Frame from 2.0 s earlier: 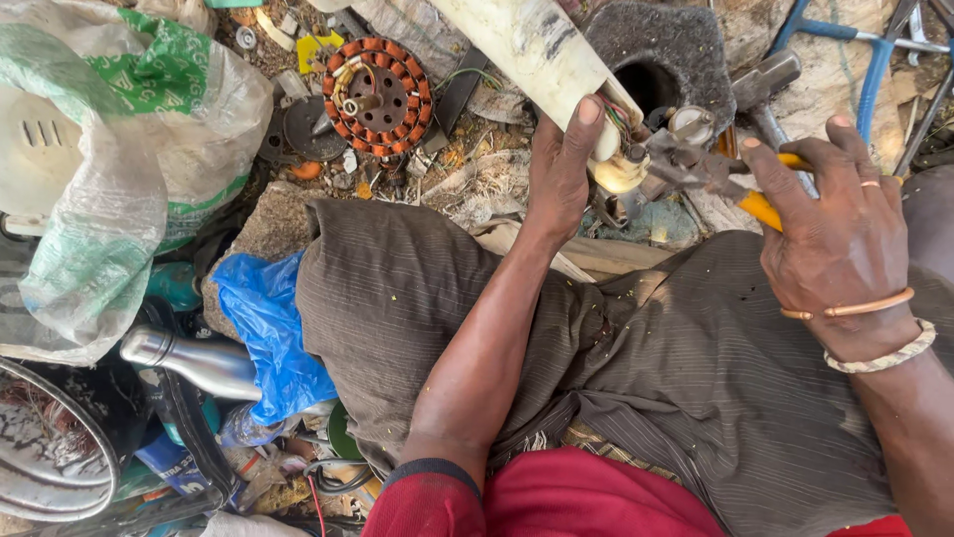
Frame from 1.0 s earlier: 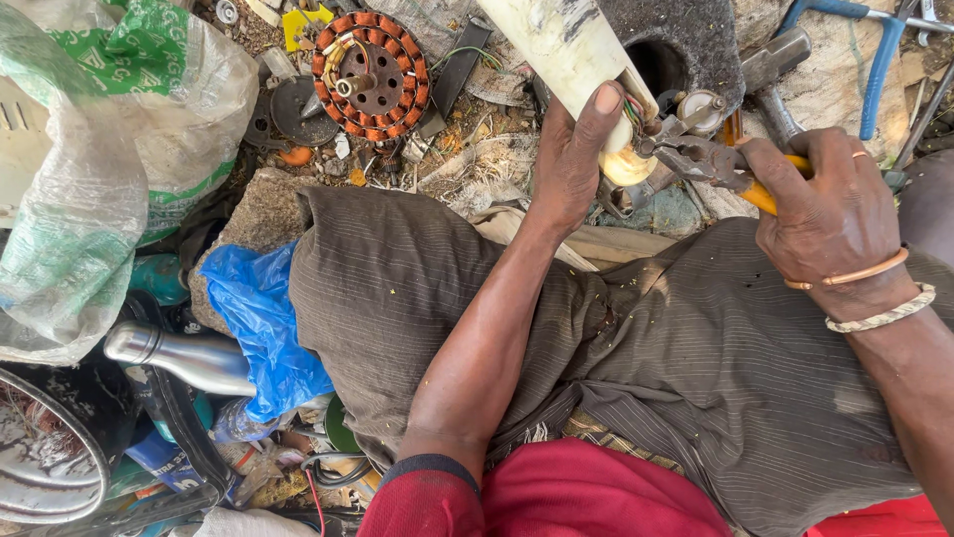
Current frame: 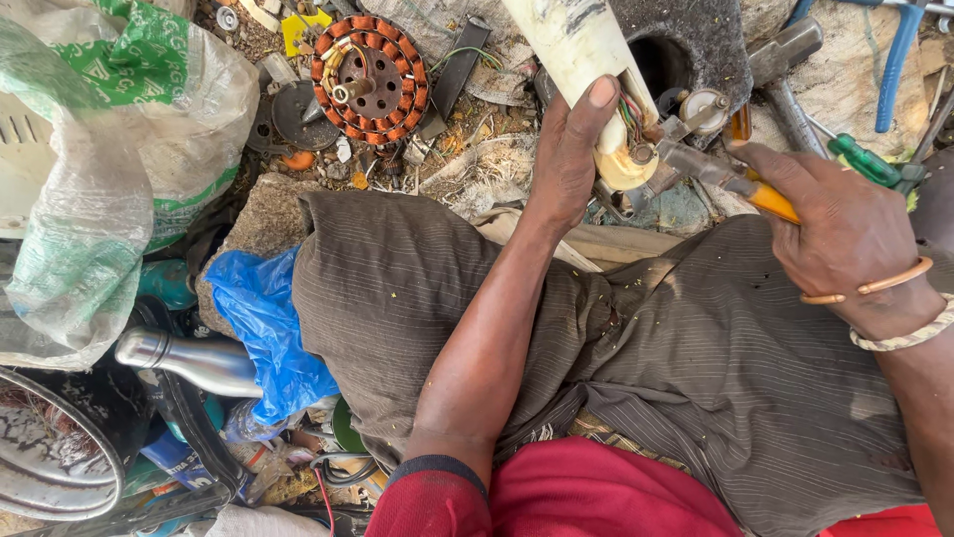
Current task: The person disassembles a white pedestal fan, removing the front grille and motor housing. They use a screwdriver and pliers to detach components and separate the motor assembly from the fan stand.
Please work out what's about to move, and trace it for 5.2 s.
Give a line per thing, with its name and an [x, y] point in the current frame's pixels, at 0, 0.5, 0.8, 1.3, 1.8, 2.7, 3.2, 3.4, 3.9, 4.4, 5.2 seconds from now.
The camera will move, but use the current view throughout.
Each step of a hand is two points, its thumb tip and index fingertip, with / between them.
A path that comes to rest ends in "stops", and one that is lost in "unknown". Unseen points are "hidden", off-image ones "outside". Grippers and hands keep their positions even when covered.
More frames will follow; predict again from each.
white fan stand with motor bracket: [574, 33] [570, 37] [577, 40] [544, 32] [498, 22] [456, 13] [475, 3] [479, 4] [509, 4] [496, 8] [503, 18]
yellow-handled pliers: [741, 182] [732, 177] [734, 180] [745, 179] [898, 48] [876, 30] stops
long screwdriver with amber handle: [738, 125] [738, 125] [738, 125] [738, 125] [738, 125] [876, 175] [787, 239] [795, 243] [832, 191] [858, 136] [855, 152]
left hand: [599, 95]/[616, 70] [604, 107]/[608, 74] [610, 108]/[617, 75] [575, 95]/[612, 90] [522, 84]/[575, 90] [652, 110]/[609, 48] [659, 115]/[621, 53] [667, 125]/[633, 62] [675, 140]/[635, 82] [669, 129]/[626, 75] [671, 132]/[603, 63]
right hand: [768, 204]/[747, 154] [768, 190]/[749, 144] [756, 202]/[745, 155] [738, 206]/[745, 168] [876, 73]/[908, 60] [854, 219]/[882, 164] [794, 264]/[818, 230] [803, 276]/[814, 236] [838, 229]/[841, 192] [859, 169]/[838, 119] [829, 205]/[798, 166]

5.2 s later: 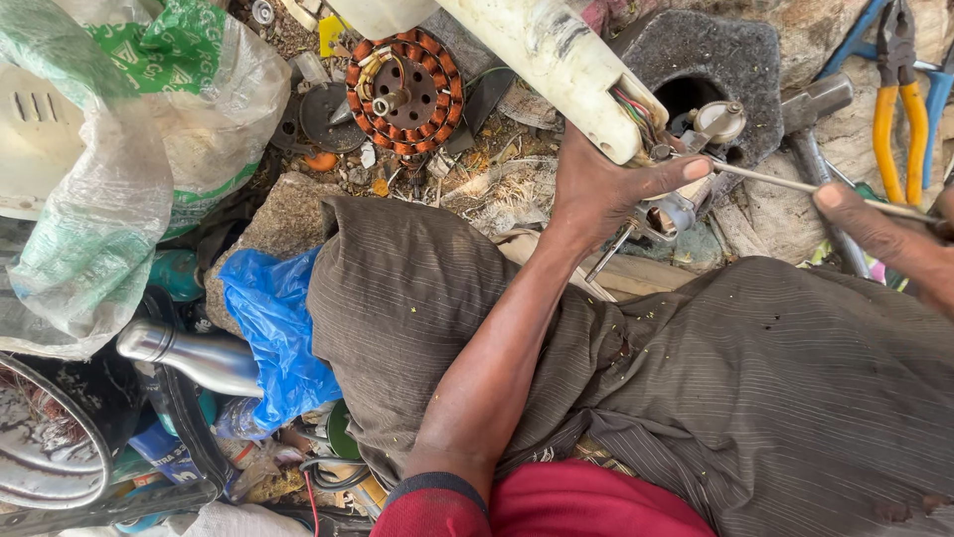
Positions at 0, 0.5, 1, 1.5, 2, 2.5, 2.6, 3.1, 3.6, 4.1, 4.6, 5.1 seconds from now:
white fan stand with motor bracket: [544, 42] [539, 34] [565, 40] [602, 43] [622, 39] [626, 40] [626, 42] [629, 49] [609, 57] [599, 71] [584, 83] [579, 92]
yellow-handled pliers: [899, 92] [899, 92] [899, 92] [899, 92] outside [798, 218] [794, 217] [784, 221] [774, 224] [771, 239] [777, 220] [784, 221]
long screwdriver with amber handle: [872, 206] outside [864, 39] stops
left hand: [703, 173]/[638, 95] [593, 107]/[644, 114] [565, 110]/[621, 127] [607, 116]/[639, 128] [621, 105]/[660, 129] [624, 101]/[655, 109] [628, 104]/[662, 124] [637, 109]/[668, 121] [623, 117]/[653, 101] [623, 141]/[644, 112] [651, 153]/[648, 129] [653, 161]/[653, 137]
right hand: [838, 253]/[811, 211] [882, 163]/[888, 134] [803, 140]/[846, 118] [837, 146]/[911, 87] [875, 139]/[872, 124] [800, 220]/[777, 162] [795, 221]/[779, 166] [808, 210]/[790, 160] [805, 213]/[791, 175] [807, 225]/[792, 200] [824, 215]/[809, 189] [823, 225]/[811, 197]

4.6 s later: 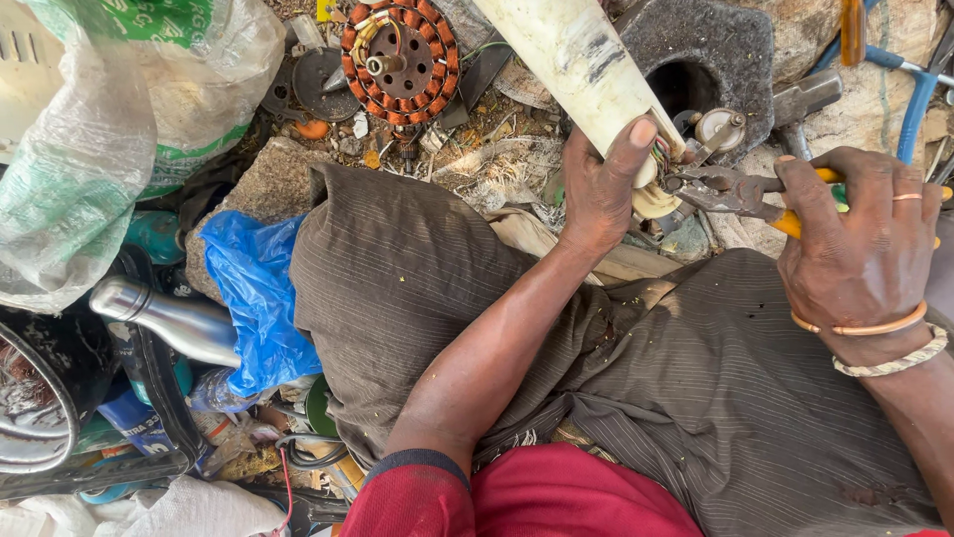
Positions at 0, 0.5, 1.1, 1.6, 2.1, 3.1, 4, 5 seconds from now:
white fan stand with motor bracket: [581, 63] [576, 72] [581, 78] [595, 73] [573, 64] [564, 51] [464, 41] [479, 2]
yellow-handled pliers: [763, 197] [771, 202] [764, 215] [780, 182] [751, 211] [752, 220] [706, 230] [830, 197]
left hand: [644, 133]/[642, 116] [645, 142]/[647, 123] [647, 143]/[642, 124] [642, 146]/[649, 123] [619, 140]/[631, 125] [615, 123]/[624, 105] [596, 113]/[554, 76] [598, 105]/[588, 79]
right hand: [810, 206]/[797, 178] [808, 218]/[798, 188] [778, 242]/[780, 196] [782, 177]/[807, 160] [783, 220]/[778, 187] [755, 237]/[766, 199] [712, 250]/[682, 229] [813, 50]/[865, 15]

